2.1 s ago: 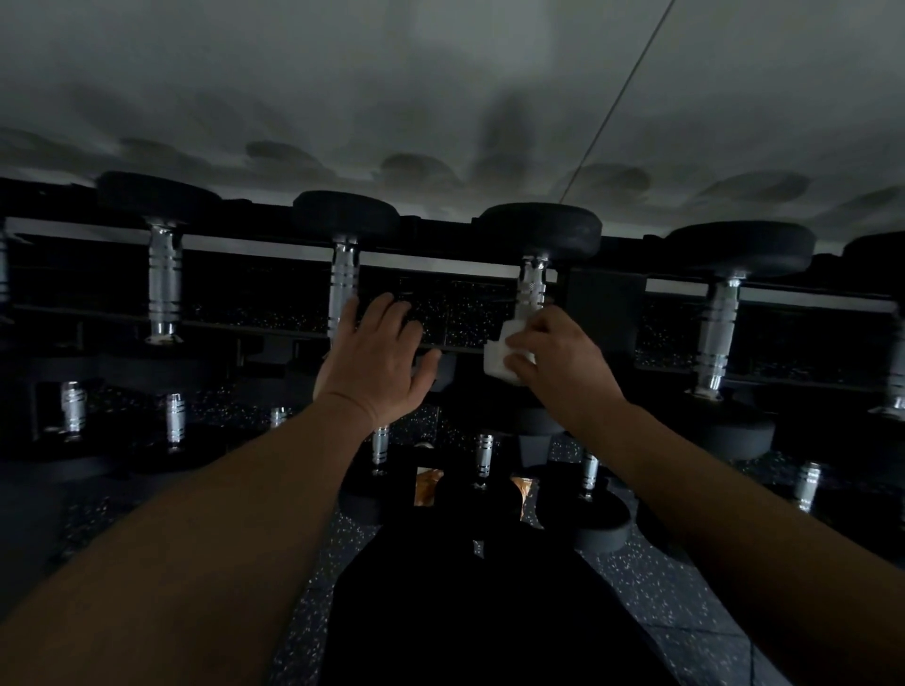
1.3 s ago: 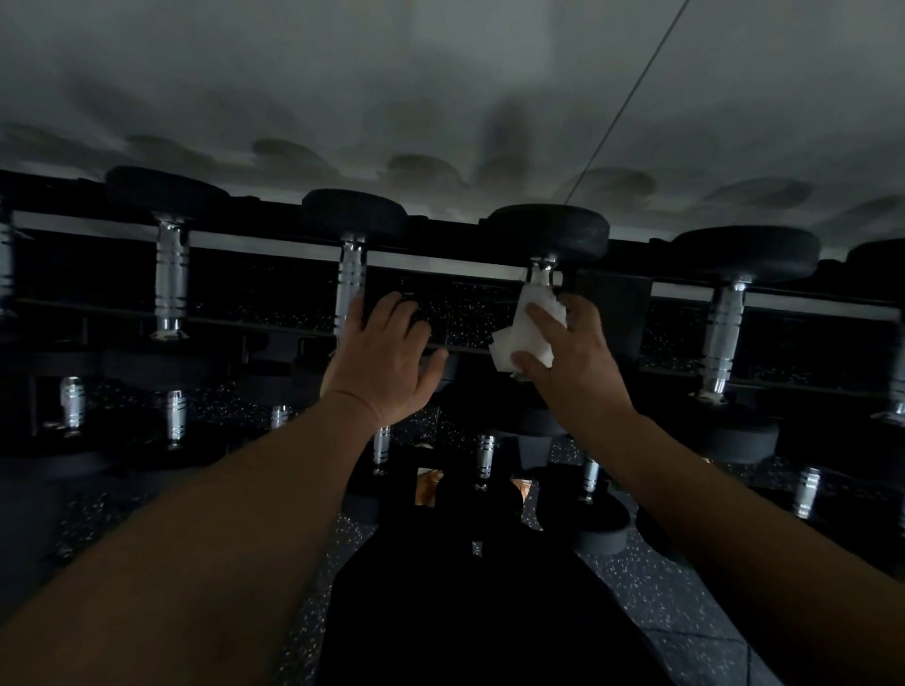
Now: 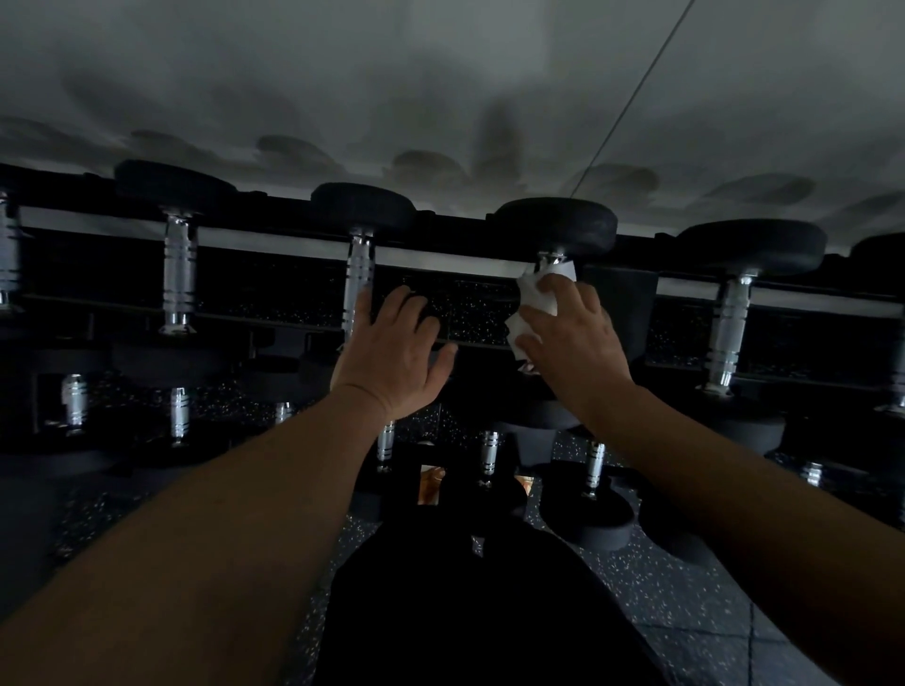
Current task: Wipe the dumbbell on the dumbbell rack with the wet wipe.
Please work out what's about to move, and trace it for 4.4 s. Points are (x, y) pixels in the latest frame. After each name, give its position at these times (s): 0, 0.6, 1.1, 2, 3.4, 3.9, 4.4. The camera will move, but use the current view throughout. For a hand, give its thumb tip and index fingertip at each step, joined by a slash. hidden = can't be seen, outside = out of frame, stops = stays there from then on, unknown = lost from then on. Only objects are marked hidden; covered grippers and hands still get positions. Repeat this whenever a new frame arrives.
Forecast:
white wet wipe: (536, 300) (537, 304) (546, 323) (749, 410) (717, 331) (708, 340) (712, 346)
left hand: (448, 344)/(422, 333) (452, 344)/(430, 330) (451, 342)/(431, 329) (671, 373)/(630, 348) (652, 350)/(607, 341) stops
right hand: (527, 340)/(526, 316) (542, 315)/(536, 305) (544, 355)/(547, 322) (766, 403)/(768, 356) (736, 358)/(735, 331) (729, 373)/(727, 339) (724, 370)/(719, 332)

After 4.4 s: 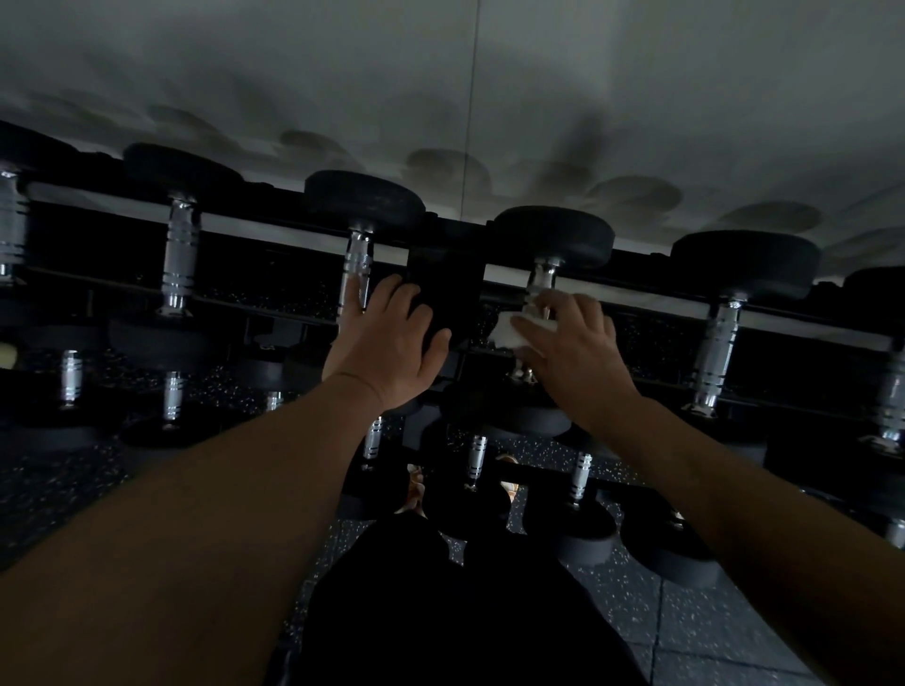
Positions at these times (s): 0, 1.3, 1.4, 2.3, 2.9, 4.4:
white wet wipe: (513, 331) (520, 312) (519, 332) (522, 336) (632, 408) (721, 338)
left hand: (441, 330)/(417, 323) (443, 329)/(420, 326) (444, 329)/(421, 326) (451, 339)/(431, 333) (570, 389)/(547, 359) (613, 375)/(571, 355)
right hand: (523, 356)/(521, 318) (525, 311)/(524, 311) (521, 334)/(522, 333) (539, 340)/(541, 335) (639, 419)/(642, 409) (714, 340)/(711, 336)

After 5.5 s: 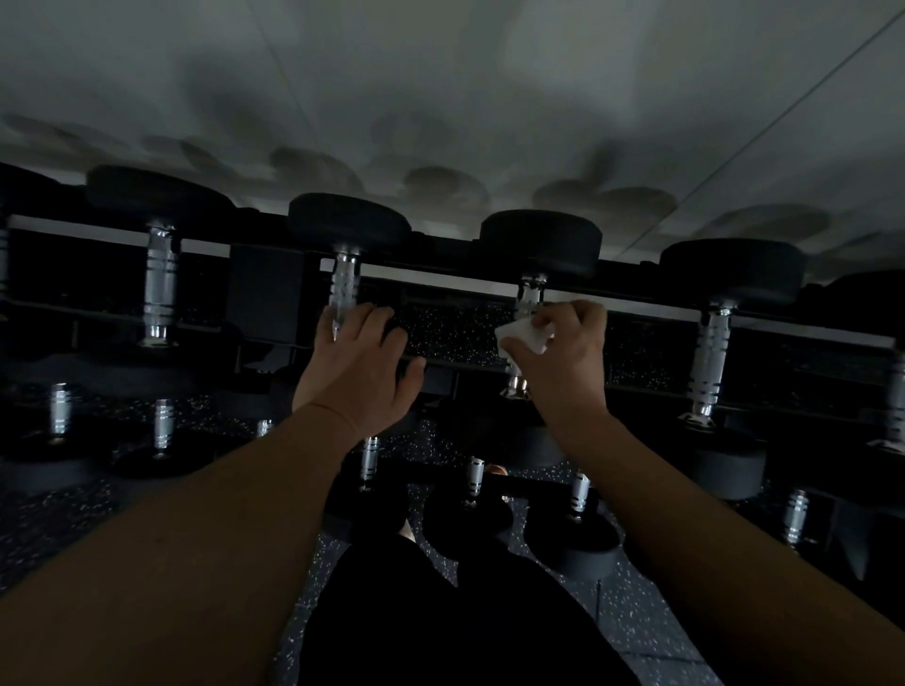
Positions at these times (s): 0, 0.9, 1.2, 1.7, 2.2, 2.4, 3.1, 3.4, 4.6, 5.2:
white wet wipe: (520, 335) (588, 397) (646, 422) (765, 428) (710, 398) (702, 390) (716, 335) (703, 369) (780, 428) outside
left hand: (415, 359)/(391, 344) (430, 371)/(409, 353) (513, 390)/(486, 364) (631, 400)/(586, 372) (621, 398)/(574, 375) (619, 399)/(572, 380) (612, 399)/(569, 385) (610, 398)/(567, 385) (621, 397)/(578, 377) (811, 415)/(745, 390)
right hand: (508, 341)/(529, 323) (574, 405)/(594, 402) (630, 433)/(651, 425) (753, 437)/(770, 427) (699, 410)/(710, 396) (694, 393)/(707, 386) (711, 335)/(728, 323) (702, 375)/(706, 370) (768, 437)/(775, 428) outside

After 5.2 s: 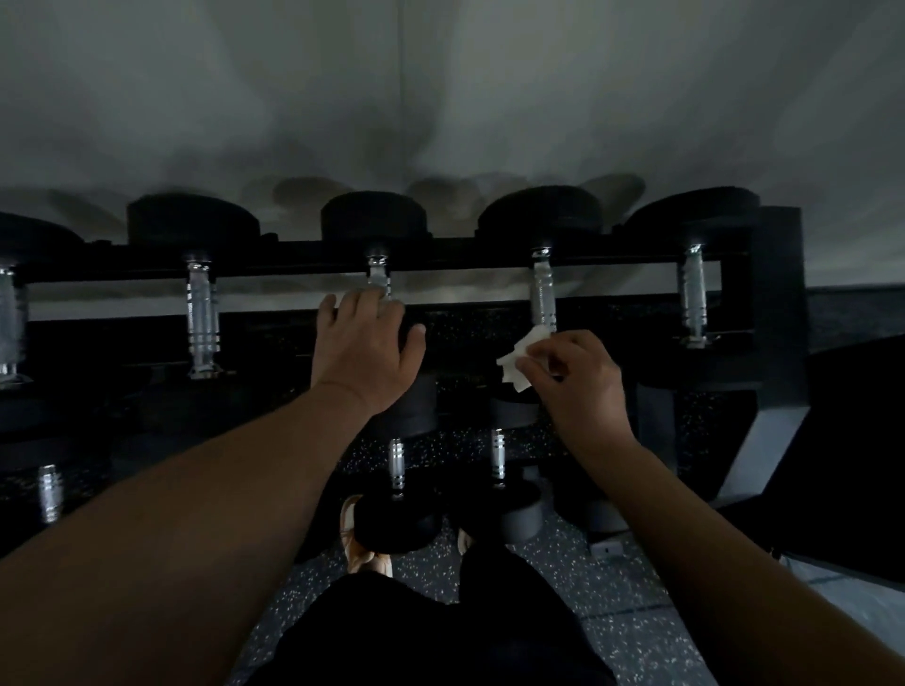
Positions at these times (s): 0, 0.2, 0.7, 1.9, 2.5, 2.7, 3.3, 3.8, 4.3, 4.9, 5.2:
white wet wipe: (522, 356) (559, 342) (536, 320) (531, 284) (538, 298) (537, 290) (614, 319) (719, 331) (710, 314) (691, 266) (684, 272)
left hand: (417, 328)/(392, 323) (454, 335)/(427, 327) (449, 339)/(416, 338) (450, 338)/(420, 342) (450, 339)/(421, 343) (452, 339)/(422, 342) (479, 346)/(449, 335) (625, 341)/(588, 321) (650, 335)/(608, 317) (641, 333)/(596, 325) (640, 333)/(597, 325)
right hand: (522, 363)/(527, 353) (562, 346)/(567, 336) (528, 325)/(533, 309) (535, 289)/(545, 279) (539, 316)/(546, 304) (543, 300)/(546, 294) (624, 335)/(632, 324) (738, 337)/(741, 329) (725, 328)/(722, 323) (698, 278)/(701, 265) (686, 292)/(684, 281)

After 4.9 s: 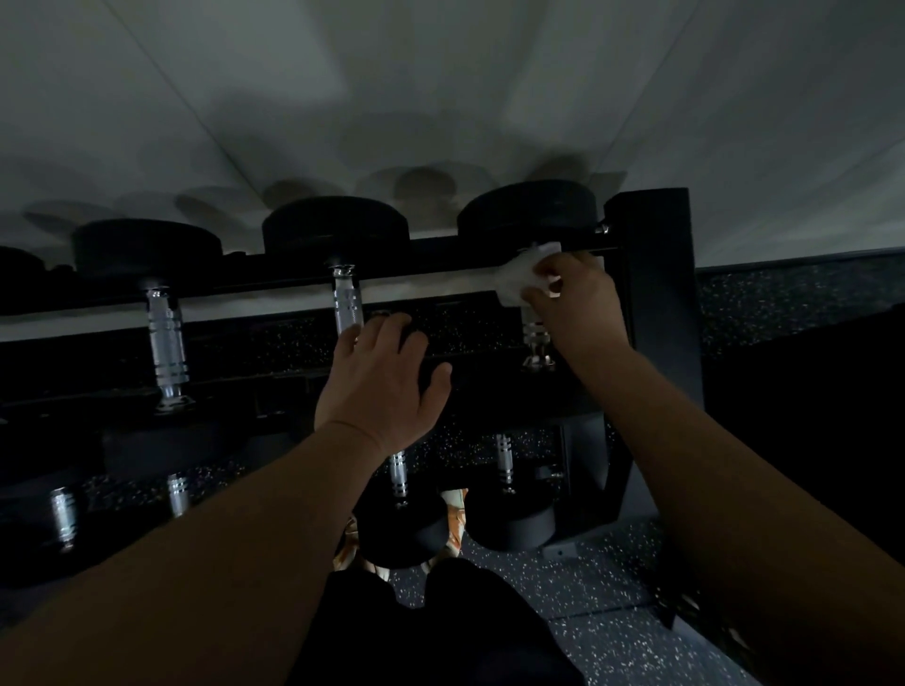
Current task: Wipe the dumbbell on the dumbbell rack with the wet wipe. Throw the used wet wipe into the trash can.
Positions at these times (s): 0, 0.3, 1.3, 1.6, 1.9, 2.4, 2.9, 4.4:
white wet wipe: (525, 274) (520, 280) (510, 318) (432, 358) (255, 462) outside outside outside
left hand: (440, 364)/(414, 350) (440, 363)/(415, 350) (432, 359)/(407, 346) (356, 396)/(336, 371) (183, 520)/(167, 482) outside outside outside
right hand: (532, 288)/(539, 272) (523, 305)/(524, 291) (519, 338)/(516, 327) (460, 357)/(463, 357) (290, 445)/(273, 437) outside outside outside

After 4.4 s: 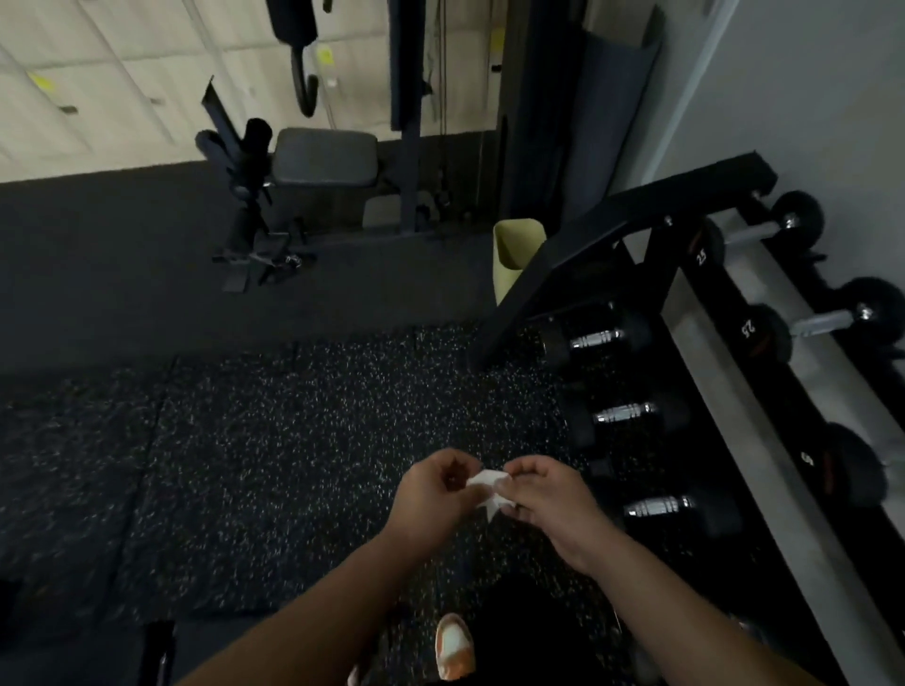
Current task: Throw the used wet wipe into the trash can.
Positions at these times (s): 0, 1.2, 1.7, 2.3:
white wet wipe: (491, 492) (486, 174) (499, 110) (501, 123)
left hand: (486, 490)/(479, 476) (456, 169)/(456, 181) (466, 146)/(468, 148) (473, 137)/(476, 139)
right hand: (498, 482)/(502, 472) (493, 169)/(495, 169) (504, 114)/(505, 107) (520, 157)/(523, 158)

